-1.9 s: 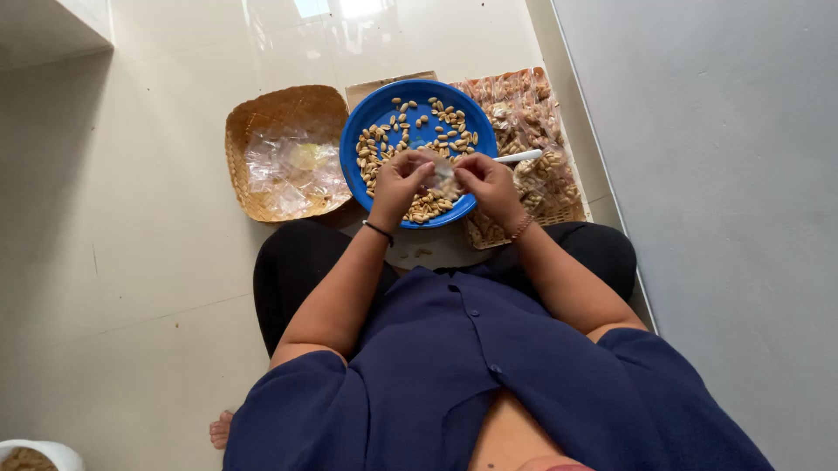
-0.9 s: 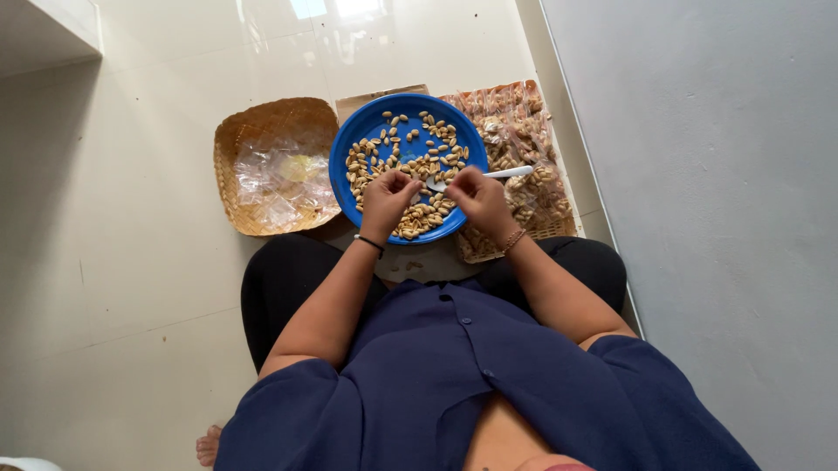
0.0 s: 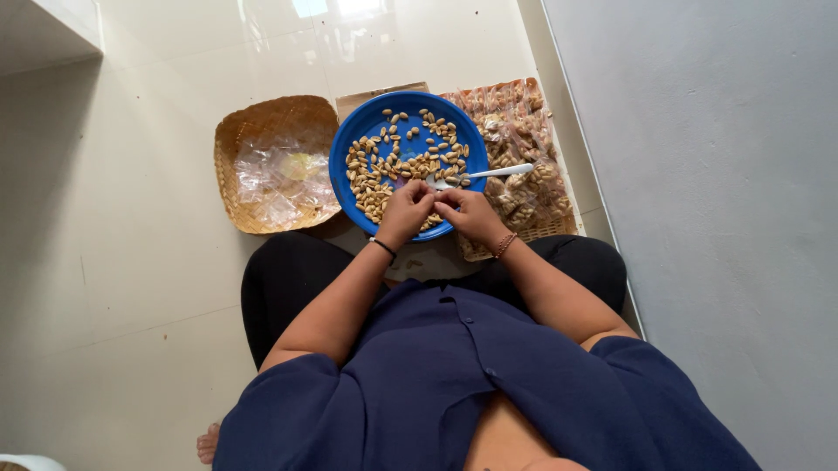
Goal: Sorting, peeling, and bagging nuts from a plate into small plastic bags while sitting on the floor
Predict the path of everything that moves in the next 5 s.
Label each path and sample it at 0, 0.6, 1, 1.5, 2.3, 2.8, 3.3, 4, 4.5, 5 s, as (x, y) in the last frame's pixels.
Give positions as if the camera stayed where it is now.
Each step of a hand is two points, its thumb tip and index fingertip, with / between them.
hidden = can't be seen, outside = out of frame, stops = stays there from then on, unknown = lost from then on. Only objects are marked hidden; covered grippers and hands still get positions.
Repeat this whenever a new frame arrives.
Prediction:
metal spoon with white handle: (481, 174) (481, 174) (481, 174) (481, 174) (481, 174) (470, 170) (480, 152) (477, 145) (452, 190) (475, 167)
small clear plastic bag: (435, 196) (438, 195) (432, 196) (431, 202) (424, 200) (384, 180) (378, 181) (385, 183) (410, 177) (396, 151)
left hand: (432, 196)/(433, 195) (436, 201)/(430, 200) (430, 198)/(422, 194) (441, 212)/(443, 188) (439, 199)/(432, 197) (397, 173)/(388, 176) (396, 171)/(386, 177) (400, 175)/(390, 181) (424, 170)/(415, 175) (415, 142)/(402, 146)
right hand: (433, 203)/(430, 199) (443, 199)/(441, 193) (438, 207)/(434, 208) (445, 204)/(434, 200) (452, 197)/(445, 183) (500, 194)/(507, 178) (515, 159)/(511, 155) (511, 156)/(503, 151) (464, 191)/(457, 188) (528, 137)/(507, 154)

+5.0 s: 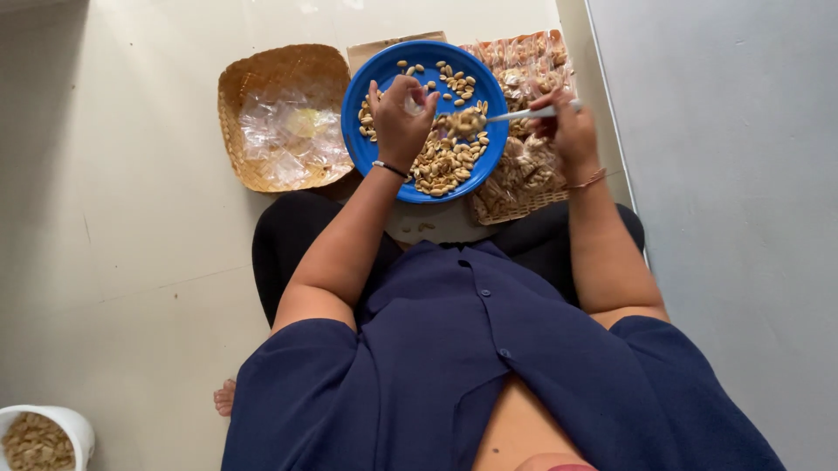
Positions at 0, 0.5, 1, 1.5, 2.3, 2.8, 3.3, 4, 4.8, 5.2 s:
metal spoon with white handle: (505, 118) (513, 76) (496, 69) (497, 82) (479, 113) (474, 115) (520, 120) (494, 132) (501, 82) (488, 91)
small clear plastic bag: (415, 103) (439, 109) (445, 108) (442, 110) (454, 111) (452, 119) (418, 136) (428, 112) (446, 95) (444, 99)
left hand: (435, 94)/(422, 97) (457, 104)/(440, 110) (463, 107)/(445, 108) (466, 110)/(446, 108) (472, 109)/(455, 109) (464, 133)/(460, 119) (427, 132)/(415, 137) (440, 101)/(423, 109) (449, 98)/(445, 83) (458, 101)/(447, 89)
right hand: (557, 89)/(533, 109) (562, 24)/(539, 54) (498, 23)/(503, 44) (510, 37)/(509, 55) (471, 101)/(483, 106) (463, 125)/(468, 127) (526, 99)/(518, 121) (516, 109)/(492, 124) (521, 41)/(506, 64) (499, 60)/(490, 76)

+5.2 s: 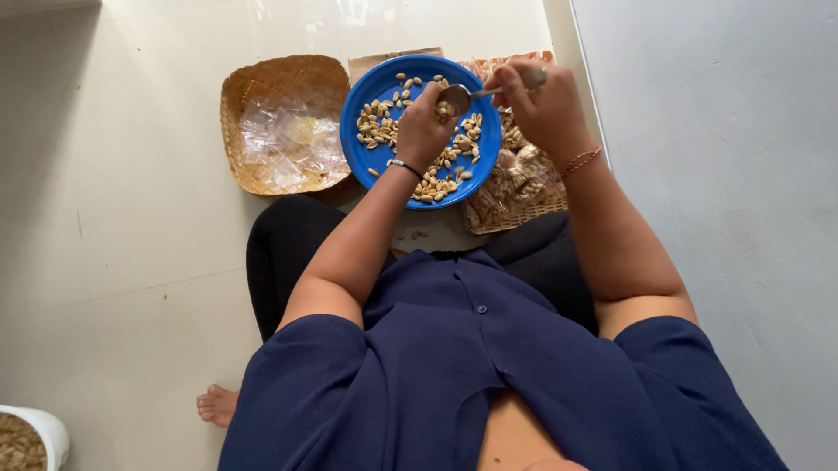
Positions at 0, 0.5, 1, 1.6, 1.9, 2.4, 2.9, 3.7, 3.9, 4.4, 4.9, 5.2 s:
metal spoon with white handle: (487, 93) (484, 98) (481, 100) (477, 109) (471, 123) (513, 146) (498, 151) (508, 148) stops
small clear plastic bag: (444, 110) (443, 111) (442, 120) (443, 132) (446, 142) (433, 121) (428, 112) (454, 115) (458, 125) (461, 122) (454, 125) (449, 133)
left hand: (457, 112)/(447, 101) (450, 114)/(445, 108) (454, 125)/(446, 117) (450, 134)/(448, 124) (455, 147)/(450, 129) (445, 121)/(436, 115) (430, 120)/(431, 89) (466, 121)/(455, 88) (473, 139)/(452, 97) (465, 131)/(462, 115) (456, 126)/(454, 122) (445, 129)/(447, 127)
right hand: (498, 69)/(489, 86) (497, 85)/(488, 99) (490, 91)/(493, 108) (486, 109)/(485, 115) (479, 118)/(475, 131) (543, 133)/(524, 143) (514, 145)/(514, 158) (472, 154)/(474, 121) (454, 135)/(459, 127) (464, 128)/(467, 121) (459, 128)/(459, 120) (453, 139)/(453, 129)

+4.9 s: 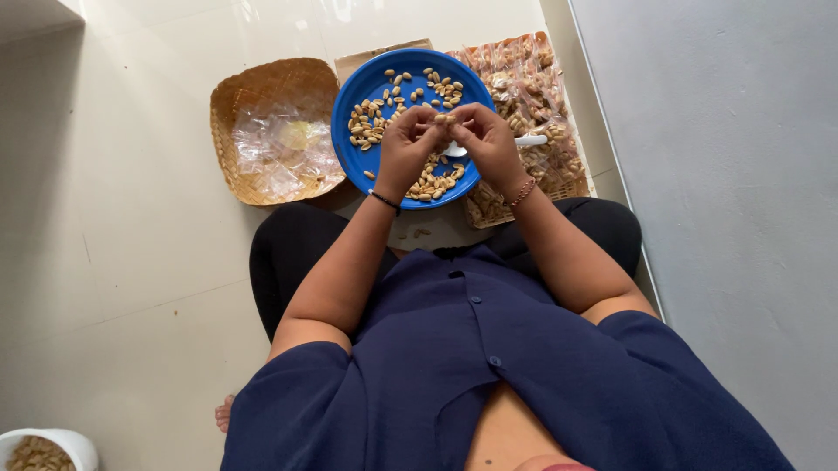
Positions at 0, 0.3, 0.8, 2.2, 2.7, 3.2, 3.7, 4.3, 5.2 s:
small clear plastic bag: (443, 122) (439, 129) (437, 144) (434, 135) (498, 89) (513, 94) hidden hidden hidden
small clear plastic bag: hidden hidden hidden hidden hidden hidden hidden (259, 119) (422, 114)
left hand: (445, 122)/(443, 119) (434, 125)/(436, 124) (434, 141)/(435, 136) (438, 134)/(437, 129) (443, 125)/(434, 98) (313, 154)/(293, 136) (316, 174)/(321, 173) (252, 129)/(248, 124) (428, 126)/(415, 113)
right hand: (448, 125)/(447, 116) (444, 135)/(443, 125) (440, 152)/(443, 145) (439, 139)/(437, 137) (513, 78)/(516, 80) (526, 107)/(526, 102) (553, 95)/(551, 88) (565, 89)/(562, 85) (444, 118)/(437, 113)

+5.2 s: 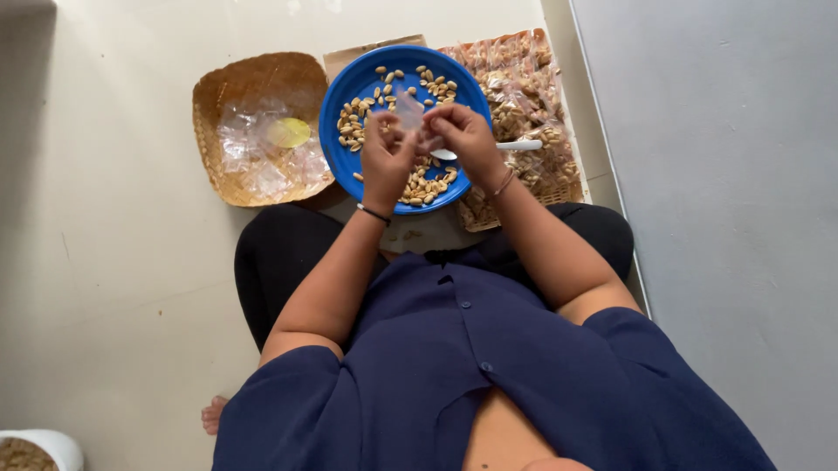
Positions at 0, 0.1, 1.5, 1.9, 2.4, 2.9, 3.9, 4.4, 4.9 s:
small clear plastic bag: (410, 114) (402, 126) (438, 140) (439, 132) (454, 124) (446, 127) (440, 128) (435, 127) (439, 133)
small clear plastic bag: hidden hidden (396, 122) (305, 88) hidden hidden hidden hidden hidden
left hand: (415, 127)/(402, 113) (384, 109)/(377, 93) (384, 134)/(387, 128) (303, 108)/(284, 75) (452, 130)/(447, 127) (443, 131)/(434, 138) (441, 128)/(437, 135) (430, 130)/(429, 133) (438, 136)/(429, 140)
right hand: (432, 118)/(425, 112) (414, 116)/(409, 119) (450, 133)/(446, 125) (457, 125)/(455, 112) (453, 126)/(455, 107) (453, 133)/(447, 140) (452, 136)/(445, 133) (450, 135)/(443, 128) (439, 145)/(435, 136)

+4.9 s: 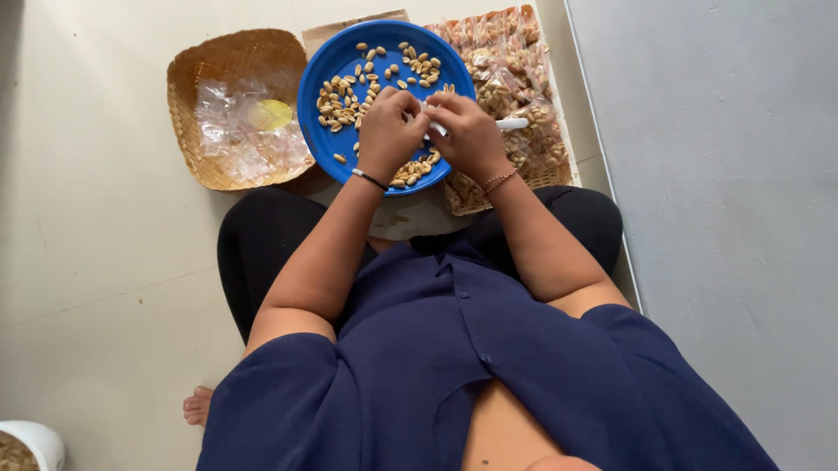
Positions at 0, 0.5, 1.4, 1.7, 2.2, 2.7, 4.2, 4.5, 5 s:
metal spoon with white handle: (473, 128) (473, 128) (473, 128) (471, 122) (455, 103) (470, 113) hidden (447, 34) (467, 63)
small clear plastic bag: (426, 111) (419, 110) (385, 119) (361, 104) (364, 105) (377, 96) (414, 90) (407, 88) (401, 86)
left hand: (425, 115)/(416, 119) (421, 115)/(419, 123) (410, 112)/(393, 109) (393, 103)/(366, 96) (390, 101)/(371, 92) (387, 95)/(382, 86) (441, 86)/(419, 75) (432, 82)/(409, 78) (419, 90)/(403, 75)
right hand: (426, 123)/(421, 113) (417, 134)/(415, 130) (485, 96)/(492, 85) (502, 122)/(507, 117) (487, 100)/(478, 96) (513, 95)/(505, 98) unknown

